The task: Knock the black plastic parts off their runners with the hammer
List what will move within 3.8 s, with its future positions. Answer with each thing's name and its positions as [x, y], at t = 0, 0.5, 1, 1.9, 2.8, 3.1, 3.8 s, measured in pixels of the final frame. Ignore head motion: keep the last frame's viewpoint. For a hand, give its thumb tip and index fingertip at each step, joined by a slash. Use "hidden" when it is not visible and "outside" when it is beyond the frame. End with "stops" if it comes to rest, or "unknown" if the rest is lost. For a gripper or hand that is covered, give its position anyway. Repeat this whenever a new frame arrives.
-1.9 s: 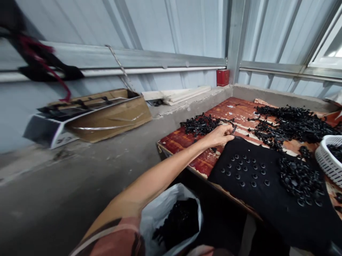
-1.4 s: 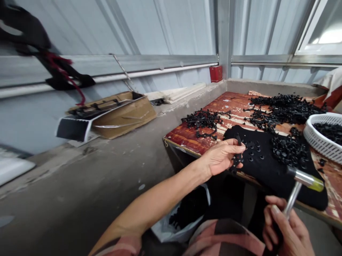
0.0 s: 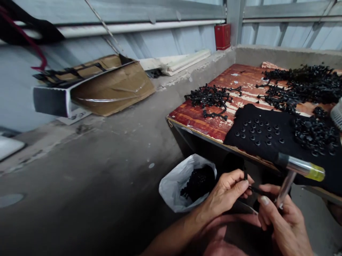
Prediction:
hammer with yellow and black tips: [286, 188] [284, 176] [281, 163] [261, 154] [268, 156] stops
black plastic runner with parts: [252, 186] [228, 138] [224, 145] [244, 174] [243, 187] [245, 183] [237, 179]
left hand: [251, 179]/[253, 184] [231, 137]/[231, 143] [234, 137]/[230, 137] [241, 176]/[242, 174] [244, 177]/[239, 176] [245, 176]/[241, 184] [232, 167]/[229, 161]

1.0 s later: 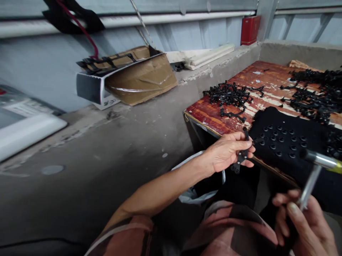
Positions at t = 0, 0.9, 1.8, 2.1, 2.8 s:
hammer with yellow and black tips: [310, 185] [284, 169] [294, 173] [296, 172] [296, 171]
black plastic runner with parts: [244, 152] [262, 188] [260, 202] [262, 197] [253, 191]
left hand: [256, 145]/[250, 144] [259, 190]/[259, 187] [262, 191]/[256, 188] [264, 191]/[257, 197] [249, 177]/[245, 168]
right hand: [283, 200]/[284, 192] [267, 192]/[270, 186] [271, 189]/[272, 188] [272, 188]/[273, 187] [268, 183]/[271, 182]

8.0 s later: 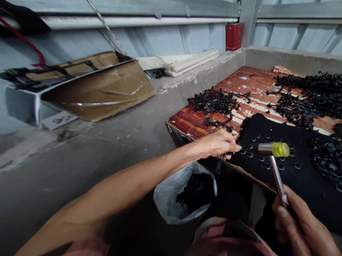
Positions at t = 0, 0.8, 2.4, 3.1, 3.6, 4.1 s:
hammer with yellow and black tips: [278, 179] [263, 160] [300, 166] [275, 156] [271, 156] [280, 158]
black plastic runner with parts: [227, 158] [227, 156] [235, 164] [252, 176] [247, 175] [241, 171]
left hand: [241, 149]/[232, 154] [237, 150]/[235, 154] [239, 162]/[236, 168] [248, 177]/[249, 181] [245, 173]/[245, 171] [243, 163]/[235, 155]
right hand: [279, 207]/[276, 179] [286, 197]/[269, 164] [296, 202]/[301, 169] [259, 178]/[261, 174] [253, 176]/[256, 173] [256, 169]/[263, 170]

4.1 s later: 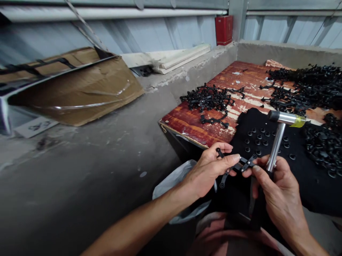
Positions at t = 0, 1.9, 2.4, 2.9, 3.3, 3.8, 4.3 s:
hammer with yellow and black tips: [275, 149] hidden hidden [287, 176] [275, 160] [268, 157] [272, 157]
black plastic runner with parts: [238, 166] [236, 150] stops
left hand: [240, 157]/[232, 151] [242, 145]/[236, 148] [244, 146]/[235, 147] [242, 146]/[233, 143] [242, 146]/[234, 141] [240, 149]/[238, 145] [239, 147]/[237, 146]

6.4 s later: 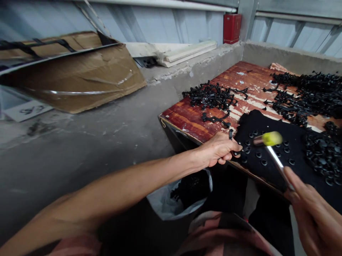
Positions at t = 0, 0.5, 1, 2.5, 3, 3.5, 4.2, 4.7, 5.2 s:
hammer with yellow and black tips: [278, 164] [311, 166] [305, 180] [287, 177] [307, 177] [307, 179] [308, 181] [303, 187] [303, 182]
black plastic runner with parts: [235, 150] [247, 159] [257, 176] [258, 178] [257, 176] [256, 176] [267, 192] [265, 185] [254, 174]
left hand: [242, 149]/[238, 151] [252, 168]/[249, 172] [266, 161]/[251, 173] [261, 163]/[250, 175] [262, 161]/[250, 174] [261, 162]/[251, 174] [271, 182]/[261, 182] [267, 178]/[264, 185] [263, 163]/[258, 173]
right hand: [291, 201]/[287, 173] [308, 196]/[310, 169] [307, 204]/[304, 184] [303, 223]/[303, 193] [309, 225]/[309, 194] unknown

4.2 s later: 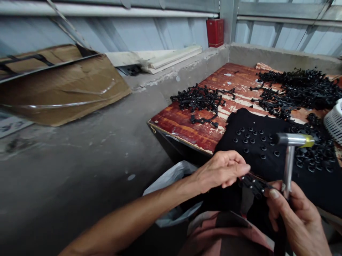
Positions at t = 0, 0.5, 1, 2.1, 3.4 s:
hammer with yellow and black tips: [289, 169] [286, 176] [286, 171] [284, 178] [268, 155]
black plastic runner with parts: [253, 184] [251, 178] [240, 169] [240, 164] [239, 165]
left hand: [254, 174]/[247, 175] [251, 170]/[250, 178] [248, 157]/[245, 167] [249, 155]/[245, 164] [247, 158]/[240, 165]
right hand: [268, 190]/[266, 193] [264, 191]/[263, 190] [272, 192]/[266, 185] [272, 199]/[266, 192] [286, 197]/[275, 168]

